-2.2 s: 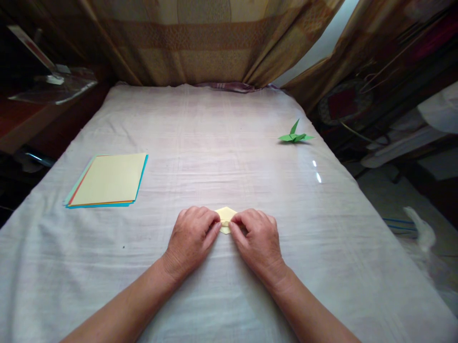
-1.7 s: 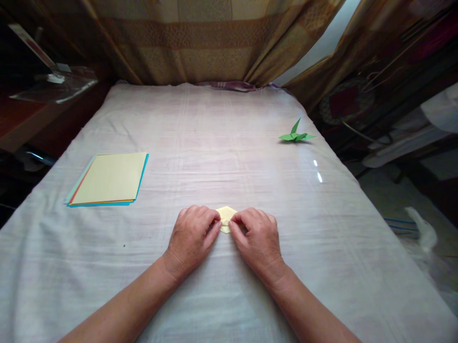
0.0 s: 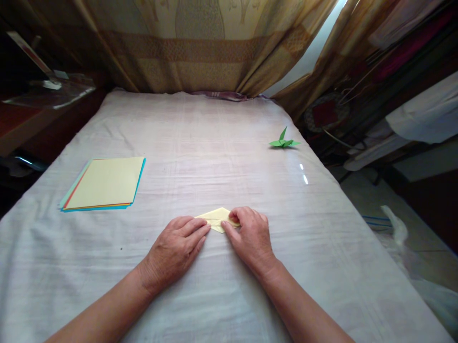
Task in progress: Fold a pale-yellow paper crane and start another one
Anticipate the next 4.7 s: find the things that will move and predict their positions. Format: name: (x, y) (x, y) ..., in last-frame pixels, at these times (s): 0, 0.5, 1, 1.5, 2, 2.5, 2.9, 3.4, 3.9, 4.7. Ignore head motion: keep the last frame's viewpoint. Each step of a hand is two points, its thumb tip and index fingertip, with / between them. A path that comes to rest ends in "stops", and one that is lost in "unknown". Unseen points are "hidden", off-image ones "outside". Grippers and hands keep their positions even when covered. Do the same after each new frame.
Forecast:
left hand: (204, 237)/(212, 228) (204, 236)/(211, 229) (212, 246)/(218, 231) (221, 237)/(221, 215) (211, 231)/(222, 218) (205, 229)/(210, 228) (216, 236)/(210, 237) (215, 228)/(212, 234) (216, 227)/(213, 231) (215, 228)/(213, 229)
right hand: (228, 221)/(231, 221) (243, 224)/(232, 222) (243, 222)/(237, 218) (235, 235)/(227, 235) (234, 228)/(225, 220) (226, 229)/(222, 227) (226, 231)/(222, 231) (226, 224)/(227, 230) (227, 224)/(227, 229) (232, 223)/(227, 226)

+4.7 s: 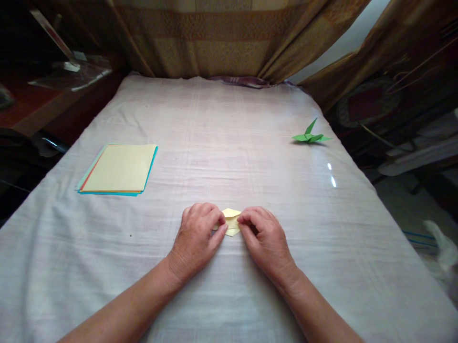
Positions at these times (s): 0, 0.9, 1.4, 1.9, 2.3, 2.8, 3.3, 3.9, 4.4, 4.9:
left hand: (224, 225)/(222, 226) (217, 224)/(223, 219) (221, 230)/(228, 224) (226, 238)/(226, 224) (225, 232)/(221, 226) (224, 229)/(223, 222) (226, 212)/(217, 221) (228, 225)/(228, 224) (230, 236)/(228, 232) (228, 230)/(227, 230)
right hand: (243, 222)/(238, 225) (248, 223)/(242, 228) (254, 224)/(248, 217) (250, 222)/(246, 217) (250, 219)/(247, 218) (252, 216)/(250, 220) (256, 224)/(250, 225) (253, 217)/(250, 218) (235, 238)/(234, 233) (239, 229)/(239, 231)

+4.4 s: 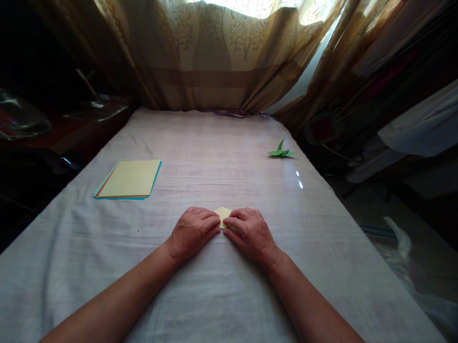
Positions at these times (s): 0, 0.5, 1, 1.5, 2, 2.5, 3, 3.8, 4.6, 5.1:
left hand: (221, 227)/(219, 225) (219, 221)/(218, 223) (217, 218)/(217, 223) (216, 218)/(214, 223) (215, 219)/(213, 225) (215, 219)/(213, 225) (216, 220)/(213, 225) (220, 221)/(218, 220) (212, 219)/(215, 219) (220, 229)/(223, 219)
right hand: (225, 229)/(224, 226) (227, 221)/(228, 224) (230, 219)/(230, 223) (229, 217)/(232, 223) (229, 218)/(231, 224) (230, 218)/(232, 224) (230, 218)/(232, 225) (226, 220)/(229, 221) (236, 218)/(232, 216) (237, 221)/(233, 223)

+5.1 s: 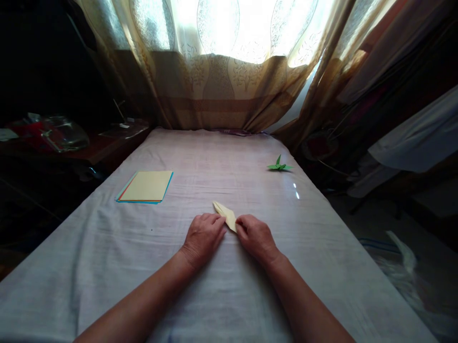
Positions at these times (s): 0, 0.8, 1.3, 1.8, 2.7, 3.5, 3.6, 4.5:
left hand: (223, 232)/(226, 223) (217, 222)/(224, 221) (224, 228)/(226, 226) (224, 222)/(225, 223) stops
right hand: (238, 226)/(235, 228) (231, 224)/(228, 224) (231, 228)/(228, 224) (232, 220)/(231, 224) (233, 221)/(233, 225) (238, 222)/(234, 221) (237, 222)/(234, 220) (237, 222)/(227, 217)

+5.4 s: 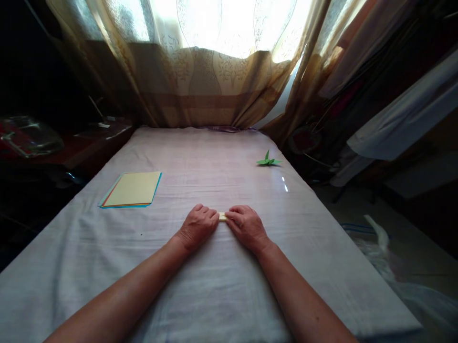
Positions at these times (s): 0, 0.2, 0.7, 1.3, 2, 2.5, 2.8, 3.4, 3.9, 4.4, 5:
left hand: (216, 219)/(215, 222) (217, 222)/(217, 225) (222, 240)/(221, 222) (217, 243)/(218, 223) (227, 237)/(225, 217) (216, 247)/(217, 226) (218, 247)/(217, 226) (217, 238)/(215, 229) (215, 221)/(217, 223) stops
right hand: (228, 218)/(224, 215) (234, 217)/(229, 217) (238, 215)/(236, 209) (225, 233)/(225, 215) (225, 234)/(225, 214) (224, 234)/(226, 214) (218, 234)/(219, 214) (230, 232)/(232, 213) (232, 225)/(229, 212) (233, 217)/(230, 214) (226, 233)/(226, 215)

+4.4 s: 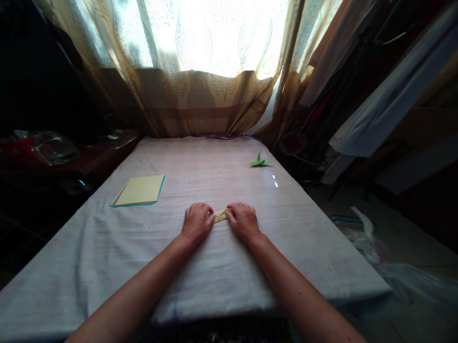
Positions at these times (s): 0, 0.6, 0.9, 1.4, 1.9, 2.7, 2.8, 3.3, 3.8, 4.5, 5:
right hand: (229, 210)/(227, 208) (223, 224)/(223, 210) (227, 223)/(225, 208) (224, 217)/(221, 218) (224, 218)/(221, 218) (223, 216)/(222, 219) (223, 215)/(222, 218) (222, 213)/(222, 215) (223, 216)/(223, 217) stops

